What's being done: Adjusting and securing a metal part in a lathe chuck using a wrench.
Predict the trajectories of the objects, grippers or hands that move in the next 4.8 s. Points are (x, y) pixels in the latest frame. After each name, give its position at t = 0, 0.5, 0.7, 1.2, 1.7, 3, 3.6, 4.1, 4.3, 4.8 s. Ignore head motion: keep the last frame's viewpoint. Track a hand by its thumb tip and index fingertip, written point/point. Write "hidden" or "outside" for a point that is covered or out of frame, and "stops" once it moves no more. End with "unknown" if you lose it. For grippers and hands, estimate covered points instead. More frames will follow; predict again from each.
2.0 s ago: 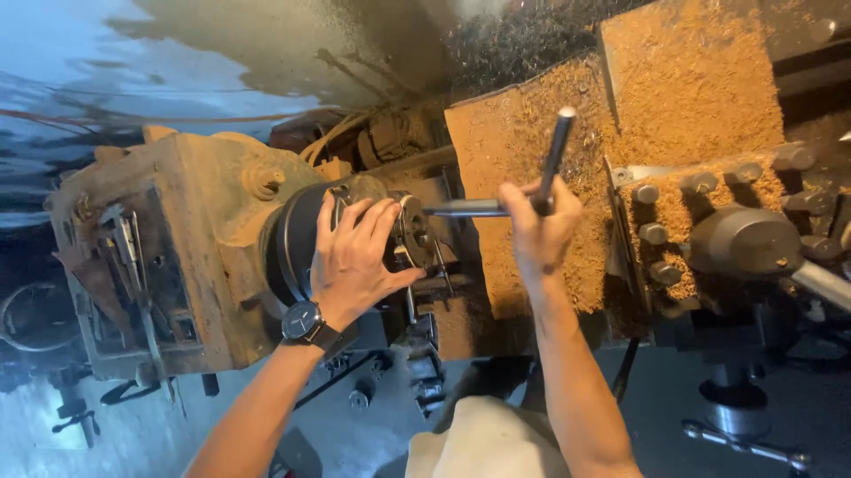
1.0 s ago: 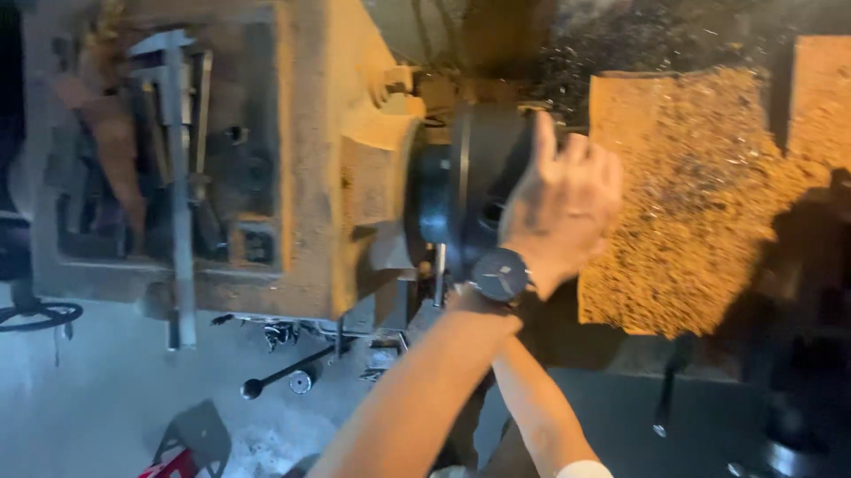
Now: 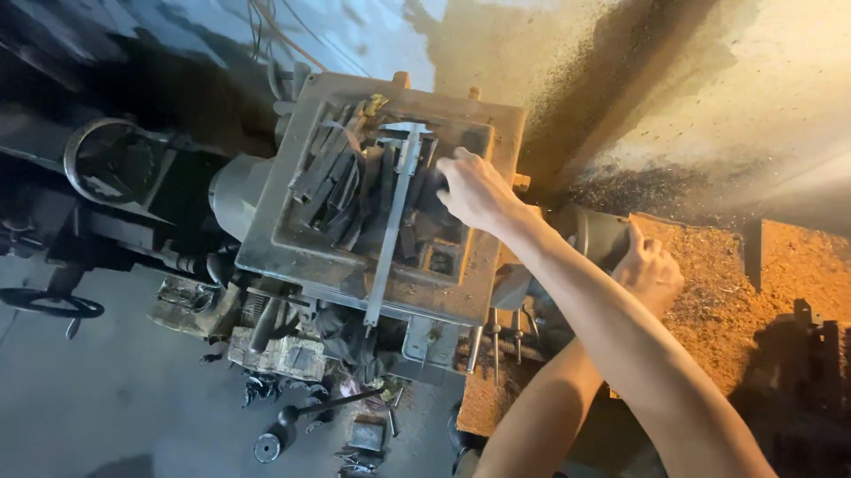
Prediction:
small metal nut: hidden (725, 287) (679, 302) (629, 293) (628, 288) hidden hidden hidden hidden (617, 289)
open-end steel wrench: hidden hidden hidden hidden hidden hidden hidden (514, 379) (586, 398) (622, 298)
left hand: (661, 283)/(656, 271) (647, 327)/(646, 265) (652, 324)/(665, 255) (660, 320)/(671, 255) (657, 320)/(668, 255) (650, 319)/(664, 252) (645, 323)/(659, 256) (643, 320)/(664, 255) (652, 324)/(669, 257) (655, 323)/(671, 254)
right hand: (442, 198)/(449, 177) (738, 300)/(736, 272) (690, 302)/(690, 288) (635, 300)/(637, 284) (637, 295)/(641, 281) (640, 291)/(639, 280) (545, 359)/(546, 352) (518, 402)/(517, 391) (596, 415)/(590, 403) (625, 302)/(618, 304)

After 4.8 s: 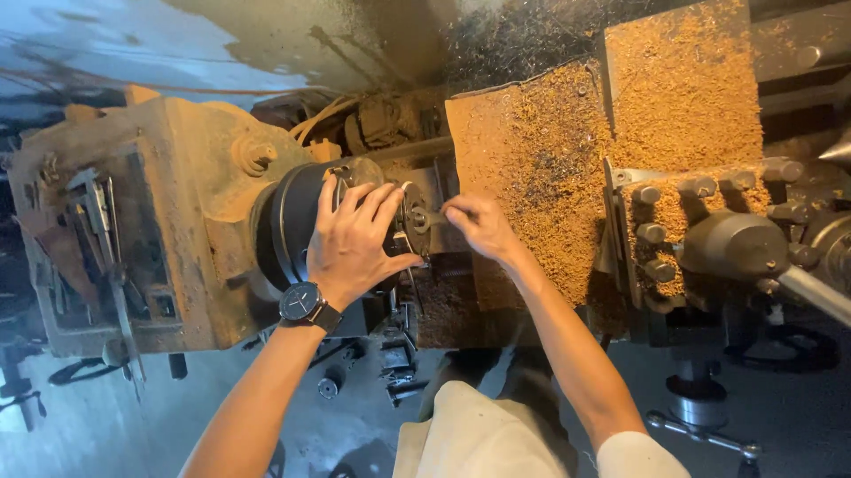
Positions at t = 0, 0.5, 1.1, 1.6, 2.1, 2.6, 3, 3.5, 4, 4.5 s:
open-end steel wrench: (448, 216) (446, 224) (438, 269) (443, 244) (438, 238) (437, 213) (438, 249) (441, 226) (439, 256) (434, 253)
right hand: (449, 222)/(449, 224) (446, 230)/(444, 237) (445, 261)/(441, 274) (440, 239)/(436, 249) (441, 233)/(438, 238) (440, 212)/(439, 211) (445, 244)/(448, 255) (450, 227)/(446, 226) (446, 249)/(440, 264) (442, 257)/(439, 273)

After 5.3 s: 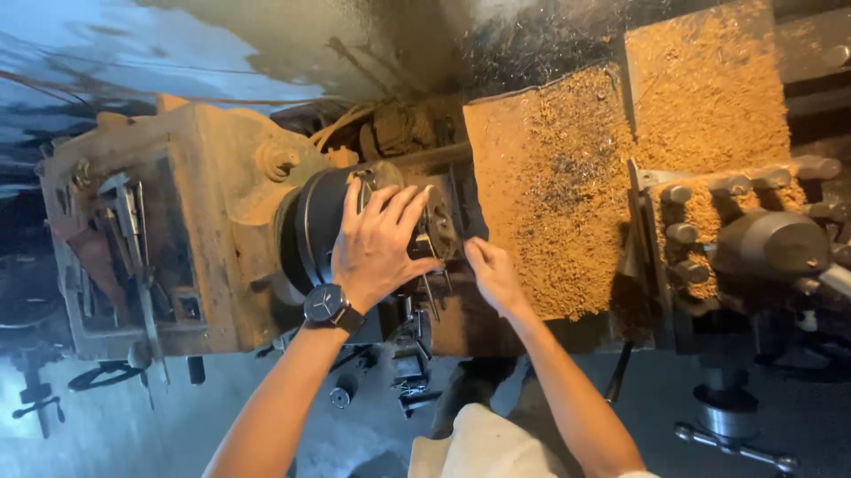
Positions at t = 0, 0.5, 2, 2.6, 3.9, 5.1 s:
right hand: (469, 242)/(465, 257) (466, 239)/(463, 236) (473, 249)/(470, 230) (464, 277)/(463, 261) (470, 246)/(467, 228) (487, 240)/(483, 244)

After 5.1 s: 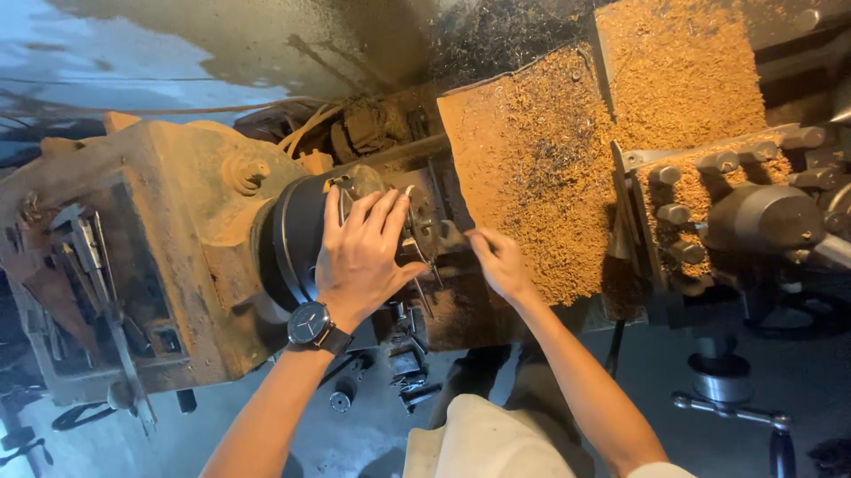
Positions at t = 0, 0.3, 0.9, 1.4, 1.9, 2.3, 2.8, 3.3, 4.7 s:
open-end steel wrench: (459, 238) (449, 214) (447, 196) (437, 253) (454, 243) (442, 234) (446, 250) (444, 240) (452, 251)
right hand: (475, 238)/(471, 243) (448, 210)/(447, 211) (437, 214)/(435, 197) (447, 267)/(446, 261) (466, 256)/(462, 238) (450, 253)/(441, 232) (460, 265)/(455, 246) (451, 254)/(444, 234) (465, 274)/(456, 271)

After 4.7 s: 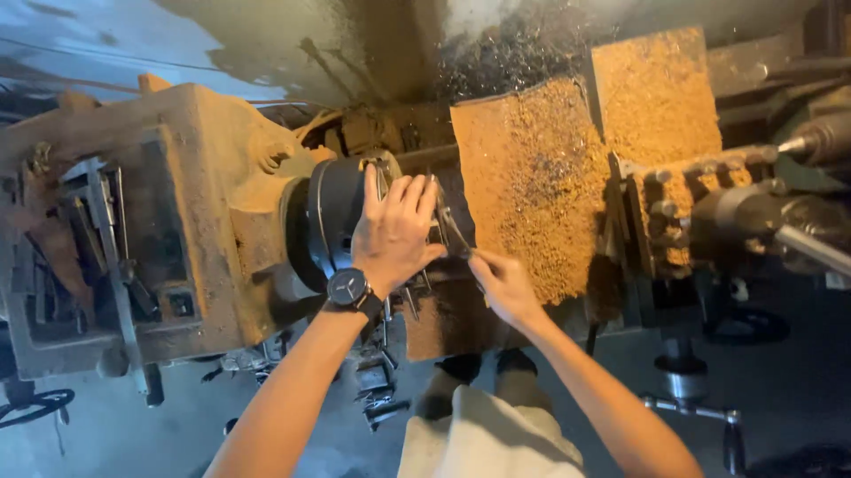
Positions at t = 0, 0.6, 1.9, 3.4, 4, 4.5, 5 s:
left hand: (441, 252)/(431, 176) (443, 251)/(426, 176) (355, 190)/(341, 178) (317, 186)/(306, 165) (315, 190)/(307, 169) (312, 189)/(308, 167) (311, 186)/(308, 174)
right hand: (471, 261)/(462, 260) (462, 239)/(457, 234) (479, 245)/(476, 228) (460, 236)/(452, 216) (474, 262)/(468, 269) (461, 235)/(455, 217) (468, 257)/(467, 269)

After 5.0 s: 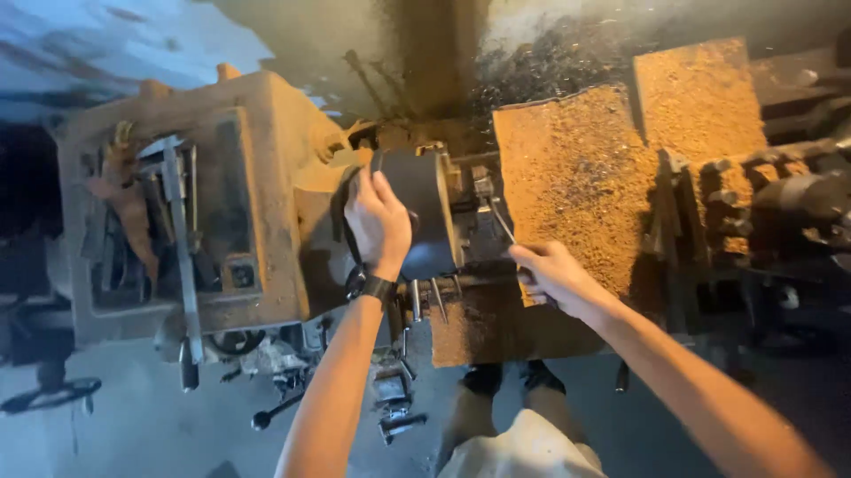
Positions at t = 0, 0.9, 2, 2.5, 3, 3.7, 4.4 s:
right hand: (514, 253)/(511, 265) (510, 240)/(504, 242) (508, 244)/(506, 258) (508, 241)/(500, 227) (506, 240)/(500, 241) (502, 232)/(496, 215) (517, 250)/(513, 261)

